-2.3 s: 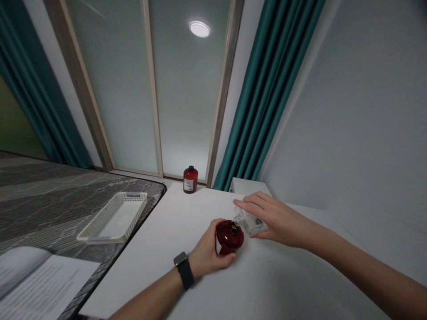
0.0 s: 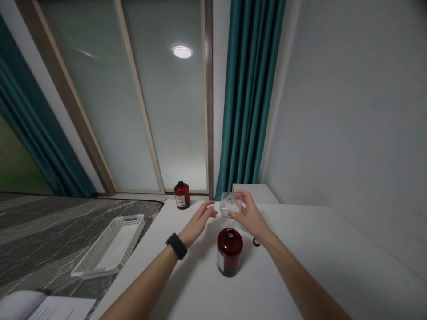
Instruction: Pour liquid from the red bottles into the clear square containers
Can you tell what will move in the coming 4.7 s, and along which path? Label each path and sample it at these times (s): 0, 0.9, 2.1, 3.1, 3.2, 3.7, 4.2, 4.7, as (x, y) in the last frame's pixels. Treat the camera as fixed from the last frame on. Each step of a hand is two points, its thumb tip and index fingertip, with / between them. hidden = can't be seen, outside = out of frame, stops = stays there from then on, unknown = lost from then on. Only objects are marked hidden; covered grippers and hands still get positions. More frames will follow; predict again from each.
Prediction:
clear square glass container: (231, 205) (228, 210) (229, 214) stops
left hand: (212, 206)/(215, 204) (223, 216)/(218, 203) (220, 226)/(220, 206) stops
right hand: (228, 212)/(236, 194) (235, 218)/(236, 202) (238, 226)/(239, 208) (243, 225)/(241, 209) stops

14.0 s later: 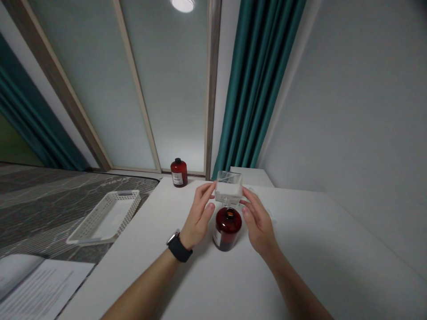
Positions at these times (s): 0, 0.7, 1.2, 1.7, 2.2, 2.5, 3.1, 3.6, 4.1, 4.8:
clear square glass container: (229, 188) (233, 190) (234, 193) (235, 195) stops
left hand: (212, 204)/(217, 182) (216, 213)/(221, 188) (216, 216)/(222, 190) (216, 217)/(221, 193) (218, 220)/(222, 194) (217, 221)/(223, 196) (218, 223)/(223, 197) (218, 223)/(223, 197) stops
right hand: (244, 207)/(242, 188) (248, 206)/(246, 192) (247, 209)/(247, 197) (247, 213)/(247, 199) (245, 215)/(248, 201) (245, 216)/(249, 202) (246, 216)/(249, 203) stops

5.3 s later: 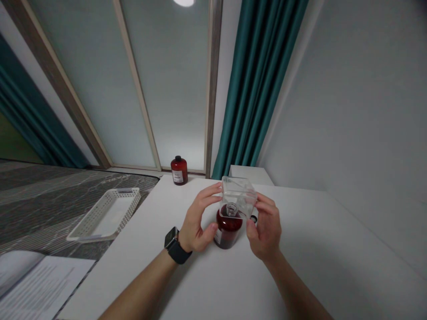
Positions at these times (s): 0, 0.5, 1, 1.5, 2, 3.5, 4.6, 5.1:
clear square glass container: (238, 196) (237, 194) (234, 189) (231, 189) (229, 192) (224, 190) (228, 191) (231, 194)
left hand: (218, 226)/(224, 200) (219, 218)/(224, 191) (218, 208)/(223, 186) (213, 202)/(220, 183) (217, 202)/(221, 184) (215, 193)/(214, 179) (221, 205)/(229, 185) (222, 208)/(232, 191)
right hand: (250, 218)/(253, 206) (251, 213)/(250, 197) (247, 208)/(246, 190) (245, 211)/(245, 191) (244, 206)/(241, 186) (239, 211)/(238, 191) (244, 210)/(242, 190) unknown

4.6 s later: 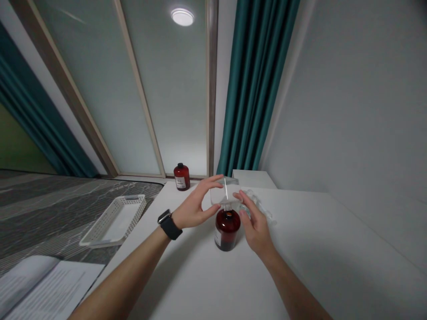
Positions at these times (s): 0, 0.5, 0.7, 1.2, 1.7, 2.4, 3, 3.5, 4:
clear square glass container: (225, 193) (227, 195) (228, 195) (229, 195) (230, 196) (233, 195) stops
left hand: (219, 206)/(226, 187) (220, 208)/(228, 192) (219, 209)/(229, 194) (220, 209)/(230, 197) (220, 209)/(231, 200) (221, 209)/(233, 204) (221, 209)/(235, 207) stops

